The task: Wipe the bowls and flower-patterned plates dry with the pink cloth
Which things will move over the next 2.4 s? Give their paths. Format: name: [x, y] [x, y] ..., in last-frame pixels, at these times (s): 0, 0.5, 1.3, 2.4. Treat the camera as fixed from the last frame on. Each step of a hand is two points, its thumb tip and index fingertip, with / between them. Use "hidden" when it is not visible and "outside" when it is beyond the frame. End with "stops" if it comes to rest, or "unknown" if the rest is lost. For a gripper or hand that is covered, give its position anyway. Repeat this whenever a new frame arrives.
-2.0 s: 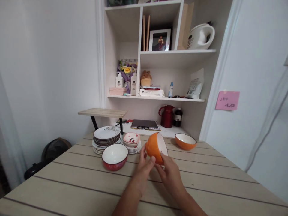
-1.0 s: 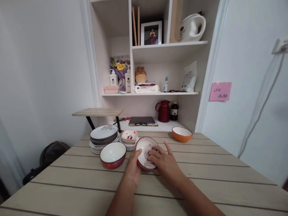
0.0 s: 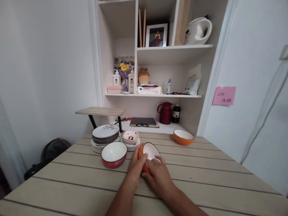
orange bowl with white inside: [149, 158] [148, 159] [154, 161] [151, 160]
pink cloth: [149, 162] [148, 165] [153, 170] [168, 158]
left hand: [147, 154]/[142, 144] [147, 157]/[143, 144] [150, 156]/[148, 145] [143, 155]/[142, 147]
right hand: [144, 173]/[143, 169] [153, 169]/[144, 163] [151, 168]/[151, 168] [169, 148]/[164, 149]

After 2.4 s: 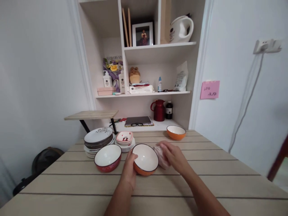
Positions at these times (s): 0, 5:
orange bowl with white inside: [145, 160] [176, 128]
red bowl with white inside: [108, 158] [123, 160]
pink cloth: [161, 156] [125, 185]
left hand: [137, 155]/[136, 148] [122, 182]/[111, 167]
right hand: [161, 146]/[157, 147] [134, 166]/[127, 154]

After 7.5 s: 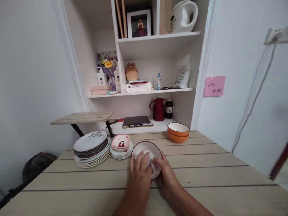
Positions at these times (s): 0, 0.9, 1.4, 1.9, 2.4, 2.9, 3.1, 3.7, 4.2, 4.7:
red bowl with white inside: [147, 159] [143, 159] [151, 155] [154, 160] [152, 159] [153, 162] [154, 164] [146, 154] [147, 155] [152, 162]
pink cloth: [148, 162] hidden hidden [148, 160] [149, 159] [154, 164] [158, 169] [153, 155] [151, 158] [154, 166]
left hand: [148, 171]/[152, 165] [151, 168]/[156, 162] [159, 166]/[162, 158] [151, 173]/[157, 168] [155, 170]/[159, 162] [157, 172]/[163, 160] [157, 179]/[166, 172] [153, 166]/[157, 155] [156, 168]/[160, 156] [151, 177]/[161, 171]
right hand: [153, 158]/[154, 149] [152, 161]/[152, 148] [161, 150]/[159, 149] [162, 147]/[156, 144] [162, 151]/[159, 141] unknown

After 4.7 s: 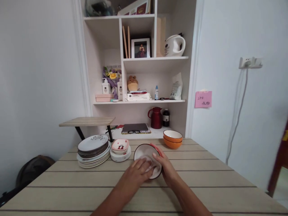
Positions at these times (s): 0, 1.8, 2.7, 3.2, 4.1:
red bowl with white inside: [148, 161] [143, 157] [139, 156] [141, 157] [145, 159]
pink cloth: [150, 166] [144, 160] [143, 159] [147, 158] [148, 160]
left hand: [147, 176]/[156, 170] [148, 171]/[154, 161] [147, 169]/[149, 158] [150, 171]/[155, 160] [153, 174]/[158, 164]
right hand: [155, 154]/[152, 144] [149, 155]/[150, 145] [144, 163]/[148, 146] unknown

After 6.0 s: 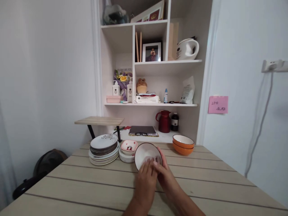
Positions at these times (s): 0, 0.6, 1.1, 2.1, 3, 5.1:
red bowl with white inside: [148, 158] [156, 163] [155, 162] [155, 163] [147, 164] [156, 161]
pink cloth: [152, 160] [160, 167] [157, 163] [162, 176] hidden hidden
left hand: [153, 172]/[158, 162] [160, 177]/[163, 168] [164, 181]/[168, 166] [158, 184]/[164, 170] [135, 159]/[141, 152] [148, 162]/[136, 150]
right hand: [155, 163]/[157, 148] [165, 160]/[161, 149] [161, 158]/[160, 151] [162, 161]/[162, 150] unknown

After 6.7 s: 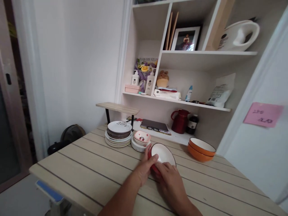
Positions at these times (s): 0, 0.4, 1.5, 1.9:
red bowl with white inside: [162, 160] [156, 162] [166, 157] [160, 158]
left hand: [157, 156]/[152, 145] [150, 155]/[150, 146] [164, 162]/[156, 144] [154, 154]/[155, 148]
right hand: [161, 175]/[153, 168] [160, 174]/[153, 176] [158, 170]/[154, 166] [160, 171]/[156, 170]

